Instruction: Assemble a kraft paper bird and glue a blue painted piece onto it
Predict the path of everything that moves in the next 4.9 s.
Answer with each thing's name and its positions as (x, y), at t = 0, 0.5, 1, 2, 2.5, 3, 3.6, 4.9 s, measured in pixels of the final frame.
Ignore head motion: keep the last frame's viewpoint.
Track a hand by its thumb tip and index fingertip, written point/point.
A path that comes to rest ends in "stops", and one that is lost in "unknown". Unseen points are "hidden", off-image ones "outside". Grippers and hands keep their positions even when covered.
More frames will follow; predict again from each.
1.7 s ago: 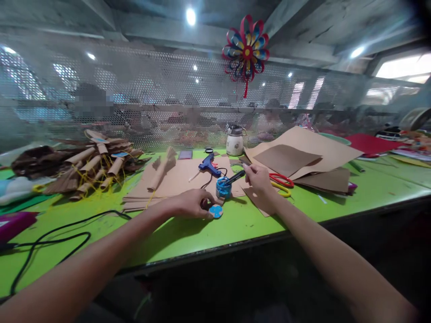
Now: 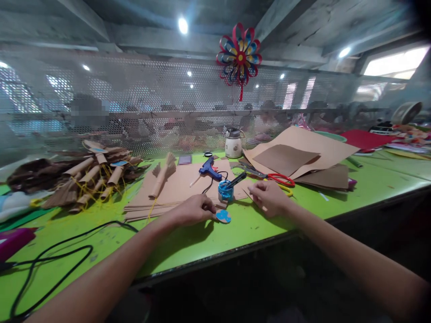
blue painted paper disc: (223, 216) (224, 217) (221, 216) (220, 214) (214, 215) (214, 216) (212, 217) (197, 217)
left hand: (220, 215)/(215, 215) (221, 207)/(216, 211) (222, 208)/(218, 209) (221, 206)/(217, 210) (216, 205)/(212, 209) (217, 204)/(209, 212) (216, 206)/(209, 211) (162, 181)/(159, 180)
right hand: (248, 188)/(254, 199) (230, 224)/(235, 220) (227, 218)/(226, 219) (225, 220)/(227, 226) (219, 218)/(221, 221) (219, 212)/(225, 218) (219, 217)/(221, 220) (203, 220)/(206, 225)

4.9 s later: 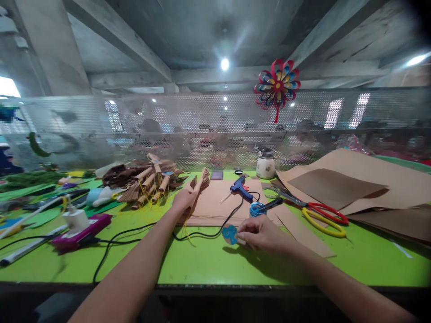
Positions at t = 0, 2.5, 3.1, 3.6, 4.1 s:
blue painted paper disc: (230, 234) (231, 240) (232, 239) (237, 224) (242, 209)
kraft paper bird: (195, 191) (200, 171) (202, 173) stops
left hand: (199, 191)/(196, 190) (205, 180)/(208, 183) unknown
right hand: (236, 238)/(238, 245) (239, 243)/(241, 250) (240, 243)/(242, 248) (238, 226)/(243, 231) (243, 211)/(250, 215)

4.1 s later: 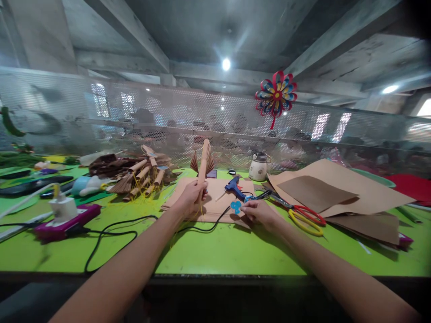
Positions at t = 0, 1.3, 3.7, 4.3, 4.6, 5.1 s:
blue painted paper disc: (236, 207) (241, 220) stops
right hand: (237, 209)/(243, 213) (245, 222)/(250, 225) unknown

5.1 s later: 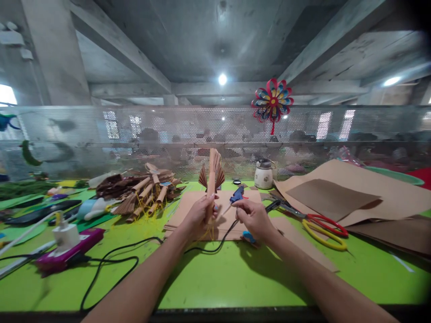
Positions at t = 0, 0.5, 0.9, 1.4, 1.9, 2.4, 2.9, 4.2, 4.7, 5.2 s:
kraft paper bird: (211, 184) (224, 186) (242, 195) (241, 199) (242, 200) (233, 195) (218, 190) stops
left hand: (214, 195)/(218, 198) (224, 198)/(230, 203) (239, 214)/(238, 218) (244, 219)/(241, 220) (246, 219)/(240, 221) (237, 210)/(236, 217) (223, 199)/(226, 202) (224, 203)/(227, 204) (221, 199)/(224, 201) (223, 200)/(226, 202)
right hand: (238, 212)/(232, 208) (245, 192)/(242, 191) (249, 193)/(248, 192) (246, 193)/(247, 194) (244, 193)/(246, 193) (247, 188)/(246, 189) (246, 204)/(256, 214) (261, 225)/(263, 233) (281, 208)/(290, 222) (264, 203)/(270, 205)

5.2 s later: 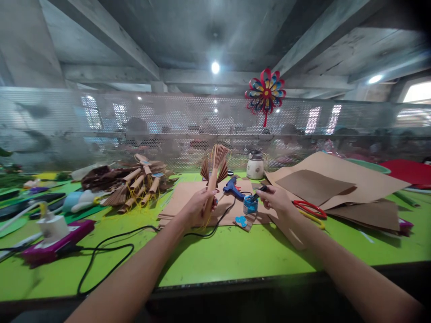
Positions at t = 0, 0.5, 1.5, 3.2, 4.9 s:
left hand: (216, 189)/(218, 191) (218, 193)/(220, 195) (222, 196)/(223, 200) (220, 194)/(222, 196) (215, 189)/(218, 194)
right hand: (255, 191)/(260, 193) (263, 175)/(268, 183) (273, 174)/(276, 183) (272, 174)/(275, 184) (247, 215)/(248, 219)

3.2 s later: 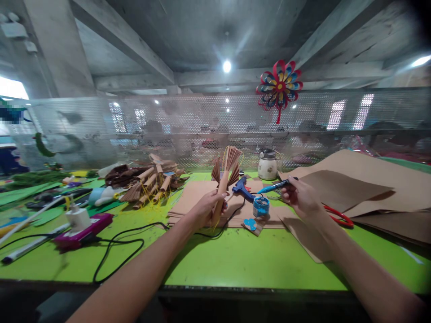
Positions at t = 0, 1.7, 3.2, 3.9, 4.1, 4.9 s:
kraft paper bird: (223, 185) (220, 184) (204, 175) (199, 175) (205, 178) (211, 177)
blue hot glue gun: (241, 188) (241, 188) (236, 189) (238, 162) (240, 169) (235, 177)
left hand: (227, 193)/(230, 196) (223, 189)/(226, 193) (211, 182)/(213, 182) (207, 181)/(208, 181) (211, 184)/(213, 184) (216, 184)/(218, 184)
right hand: (285, 174)/(288, 184) (256, 217)/(257, 221) (233, 193)/(235, 188) (231, 169)/(230, 172) (235, 176)/(233, 182) (231, 182)/(231, 192)

